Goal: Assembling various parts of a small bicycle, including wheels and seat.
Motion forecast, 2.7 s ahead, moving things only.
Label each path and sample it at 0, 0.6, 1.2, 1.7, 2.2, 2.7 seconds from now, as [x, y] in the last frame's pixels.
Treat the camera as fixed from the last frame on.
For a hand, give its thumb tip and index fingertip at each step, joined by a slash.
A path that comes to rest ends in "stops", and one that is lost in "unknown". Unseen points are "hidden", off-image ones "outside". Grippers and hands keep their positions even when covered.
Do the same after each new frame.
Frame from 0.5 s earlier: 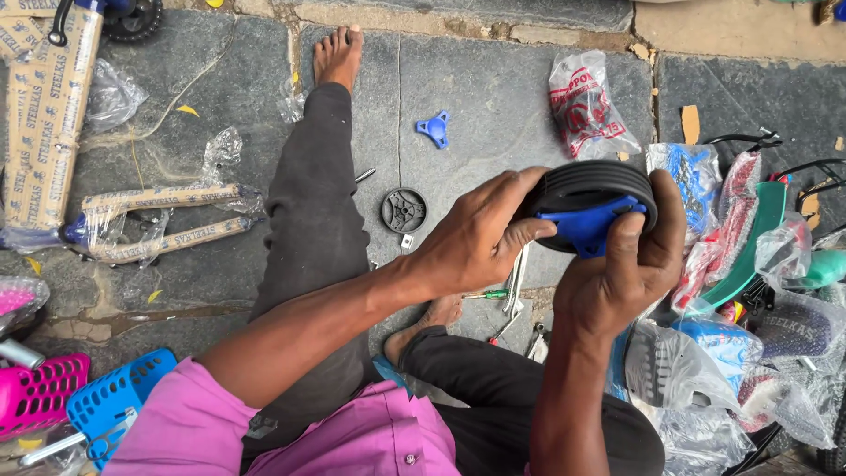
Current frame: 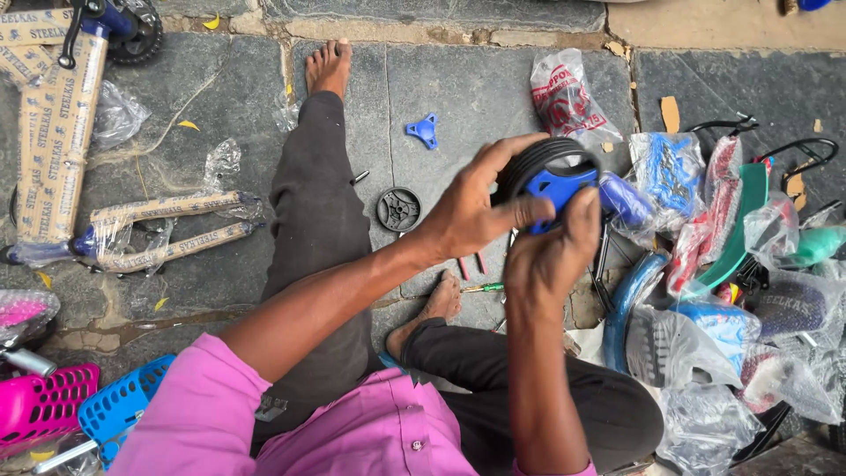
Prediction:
black training wheel with blue hub cap: [549, 185] [463, 333] [450, 356] [500, 306] [450, 336] [458, 356]
left hand: [546, 204]/[541, 143] [466, 355]/[484, 301] [472, 378]/[466, 345] [487, 328]/[479, 274] [453, 350]/[462, 312] [478, 385]/[468, 338]
right hand: [594, 191]/[593, 164] [475, 350]/[491, 306] [453, 360]/[459, 334] [548, 313]/[518, 282] [468, 351]/[482, 312] [459, 369]/[466, 334]

